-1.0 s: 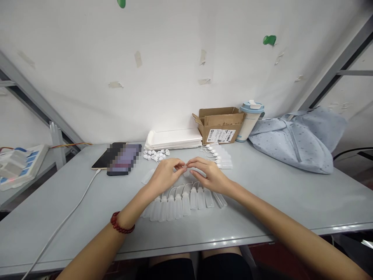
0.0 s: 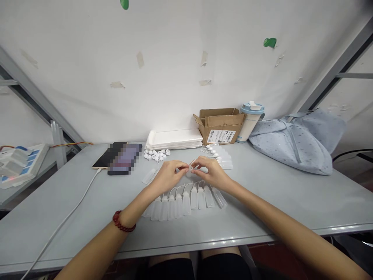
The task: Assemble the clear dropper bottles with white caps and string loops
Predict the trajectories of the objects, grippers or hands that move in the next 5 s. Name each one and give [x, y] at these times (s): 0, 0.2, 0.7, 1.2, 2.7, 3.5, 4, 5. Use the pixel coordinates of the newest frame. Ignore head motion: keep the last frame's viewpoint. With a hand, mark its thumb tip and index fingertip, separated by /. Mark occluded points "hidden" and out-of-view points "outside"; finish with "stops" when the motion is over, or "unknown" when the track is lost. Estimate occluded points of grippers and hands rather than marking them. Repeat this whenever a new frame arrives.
small white cap: hidden hidden hidden [158, 157] [186, 164] [188, 166] stops
left hand: [188, 169]/[192, 172] [184, 166]/[190, 168] [159, 157]/[164, 157] [158, 157]/[159, 158] [187, 165]/[184, 170] [190, 163]/[189, 175] [193, 168]/[191, 170] [193, 163]/[189, 177]

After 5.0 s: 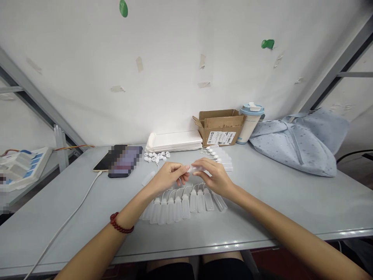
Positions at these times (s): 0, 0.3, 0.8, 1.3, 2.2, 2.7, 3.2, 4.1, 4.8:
clear dropper bottle: [195, 169] [194, 170] [196, 170] [196, 170] [196, 168] [197, 172] [213, 166] [222, 169] [223, 171]
small white cap: [189, 169] [189, 170] [190, 169] [191, 170] [190, 168] [192, 172] [207, 161] [215, 167] [219, 170]
left hand: [192, 166]/[189, 180] [192, 170]/[190, 179] [191, 168]/[190, 177] [190, 171]/[190, 176] [193, 167]/[191, 179] [193, 170]/[190, 182] [150, 164]/[161, 159] [156, 160]/[164, 155] [165, 157]/[164, 155]
right hand: [195, 171]/[191, 167] [196, 171]/[192, 168] [195, 170]/[191, 167] [196, 168]/[191, 173] [194, 171]/[194, 168] [194, 171]/[196, 179] [208, 160]/[210, 163] [219, 170]/[223, 170] [224, 176]/[223, 169]

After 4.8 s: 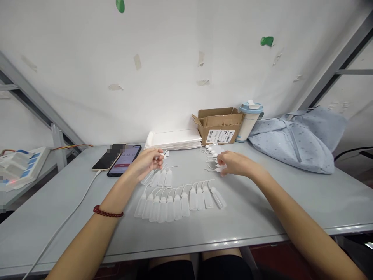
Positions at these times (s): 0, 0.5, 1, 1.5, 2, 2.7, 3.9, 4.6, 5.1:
clear dropper bottle: [223, 169] [222, 170] [223, 170] [225, 172] [229, 174] [229, 174] [229, 174] hidden hidden
clear dropper bottle: [168, 178] [168, 179] [177, 173] [189, 165] [191, 169] [193, 173] hidden [195, 168] [196, 169]
small white cap: [160, 152] [166, 158] [173, 165] [180, 171] [182, 173] [183, 173] [181, 175] [188, 167] [189, 168]
left hand: [164, 156]/[163, 154] [174, 177]/[165, 180] [178, 176]/[171, 182] [193, 169]/[190, 172] [192, 172]/[192, 174] [192, 176]/[185, 170] [194, 178]/[189, 157] [192, 169]/[192, 176] [193, 173]/[192, 171]
right hand: [223, 174]/[222, 167] [222, 174]/[221, 167] [219, 173]/[220, 167] [197, 163]/[192, 165] [193, 167]/[189, 170] [194, 170]/[191, 168] [195, 175]/[182, 176] [199, 168]/[188, 167] [196, 169]/[192, 167]

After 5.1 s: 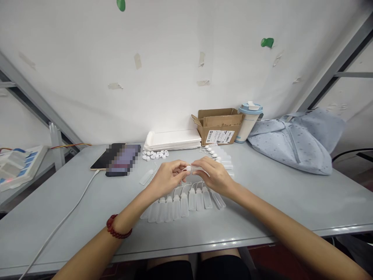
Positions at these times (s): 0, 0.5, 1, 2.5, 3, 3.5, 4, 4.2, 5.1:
left hand: [192, 173]/[191, 171] [193, 172]/[193, 176] [194, 173]/[194, 177] [192, 167]/[186, 180] [191, 168]/[185, 179] [193, 169]/[185, 181] [192, 166]/[190, 178] [193, 166]/[189, 182] [193, 172]/[185, 181]
right hand: [196, 170]/[191, 167] [195, 169]/[193, 165] [196, 163]/[197, 158] [196, 163]/[193, 168] [196, 164]/[193, 167] [197, 161]/[199, 170] [198, 160]/[198, 170] [198, 160]/[196, 169] [197, 158]/[201, 170]

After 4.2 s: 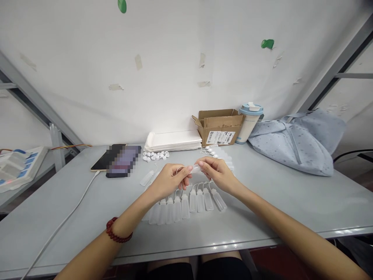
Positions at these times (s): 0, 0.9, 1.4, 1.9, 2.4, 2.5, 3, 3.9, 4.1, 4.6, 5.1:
clear dropper bottle: [196, 168] [198, 168] [219, 146] [221, 149] [222, 150] [222, 150] hidden hidden hidden hidden hidden
clear dropper bottle: hidden hidden [162, 179] [162, 179] [162, 179] [162, 179] [162, 179] [183, 169] [191, 166] stops
small white cap: [191, 169] [191, 171] [211, 144] [214, 148] [215, 148] [215, 148] hidden hidden hidden hidden hidden
small white cap: hidden hidden hidden hidden hidden hidden hidden [164, 159] [172, 160] [184, 163] [186, 165]
left hand: [194, 167]/[189, 183] [194, 173]/[186, 182] [148, 155]/[152, 155] [160, 163]/[170, 158] [159, 158]/[167, 157] [159, 158]/[167, 157] [160, 160]/[168, 159] [164, 160]/[167, 159] [174, 160]/[174, 160] [184, 164]/[185, 162] [187, 165]/[187, 165]
right hand: [199, 162]/[197, 170] [198, 160]/[201, 171] [218, 146]/[216, 144] [221, 151]/[217, 147] [224, 151]/[219, 149] [224, 151]/[219, 149] [205, 157]/[200, 155] [183, 170]/[179, 173] [191, 169]/[186, 168] [195, 174]/[188, 175] [197, 170]/[191, 176]

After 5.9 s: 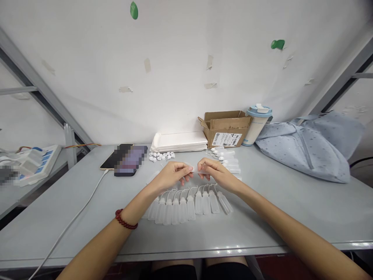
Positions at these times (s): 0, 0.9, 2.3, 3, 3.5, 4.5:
clear dropper bottle: [198, 170] [197, 168] [199, 168] [199, 167] [198, 169] [226, 148]
small white cap: [192, 169] [191, 168] [192, 168] [193, 167] [193, 169] [220, 148]
left hand: [195, 167]/[194, 177] [193, 166]/[191, 176] [196, 169]/[193, 174] [195, 166]/[191, 180] [195, 170]/[193, 176] [172, 162]/[174, 160]
right hand: [202, 167]/[199, 173] [198, 169]/[194, 167] [200, 166]/[201, 174] [199, 166]/[200, 173] [199, 164]/[209, 175] [227, 148]/[220, 145]

